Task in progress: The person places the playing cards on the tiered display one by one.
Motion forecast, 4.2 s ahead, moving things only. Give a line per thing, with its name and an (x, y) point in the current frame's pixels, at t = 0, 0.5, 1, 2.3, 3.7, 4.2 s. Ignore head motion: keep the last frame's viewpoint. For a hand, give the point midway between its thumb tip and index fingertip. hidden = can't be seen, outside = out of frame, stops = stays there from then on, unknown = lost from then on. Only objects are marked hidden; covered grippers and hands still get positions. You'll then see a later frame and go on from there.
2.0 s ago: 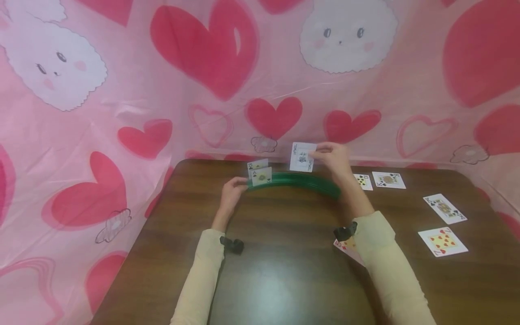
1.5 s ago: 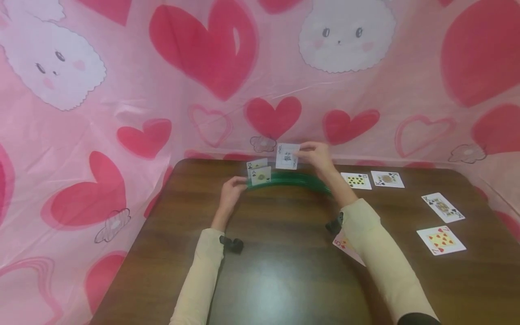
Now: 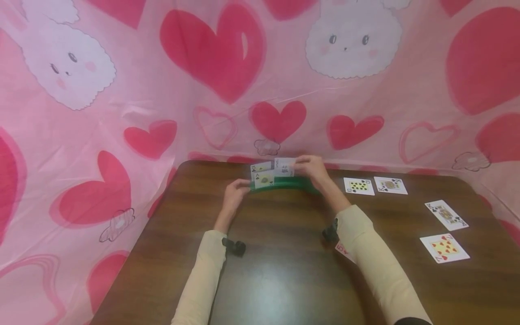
right hand: (293, 164) (291, 164) (291, 165) (355, 165) (359, 182) (359, 186)

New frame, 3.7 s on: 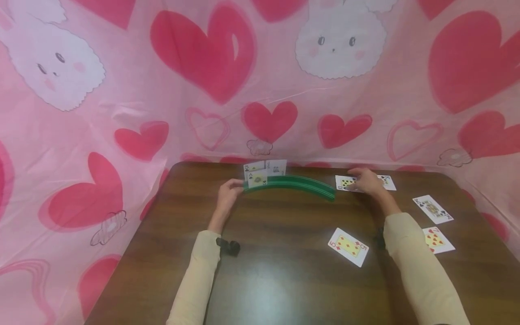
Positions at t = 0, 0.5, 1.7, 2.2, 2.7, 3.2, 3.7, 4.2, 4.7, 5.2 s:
ten of spades card: (349, 183) (349, 186) (355, 181) (355, 174) (346, 170) (335, 167) (323, 164) (312, 164) (301, 167) (294, 169)
right hand: (350, 180) (350, 183) (358, 173) (360, 167) (353, 163) (343, 159) (330, 158) (318, 158) (307, 161) (298, 163)

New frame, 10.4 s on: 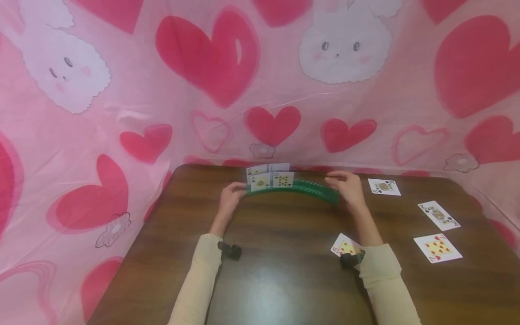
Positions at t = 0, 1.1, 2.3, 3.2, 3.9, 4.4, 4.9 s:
king of spades card: (384, 187) (381, 187) (353, 203) (353, 207) (381, 191) (382, 178) (376, 174)
right hand: (328, 177) (378, 182) (368, 191) (355, 203) (386, 188) (384, 175) (379, 168)

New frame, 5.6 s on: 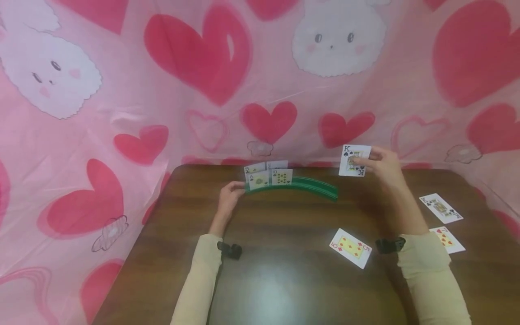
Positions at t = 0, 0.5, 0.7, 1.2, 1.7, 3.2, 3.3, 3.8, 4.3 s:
king of spades card: (354, 161) (340, 157) (336, 158) (324, 161) (317, 163) (304, 168) stops
right hand: (358, 153) (345, 149) (340, 149) (328, 154) (321, 156) (305, 163) (305, 163) (302, 165) (302, 166)

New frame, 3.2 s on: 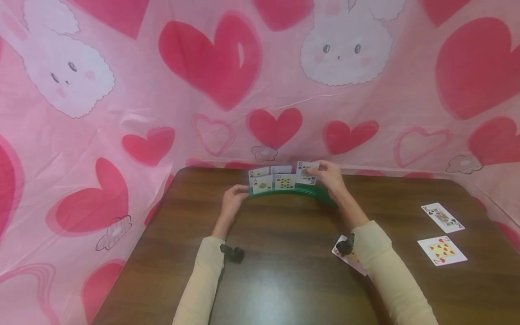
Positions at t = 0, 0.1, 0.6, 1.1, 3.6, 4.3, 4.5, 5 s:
king of clubs card: (443, 218) (443, 218) (443, 218) (443, 218) hidden (437, 215) (439, 208) (427, 195)

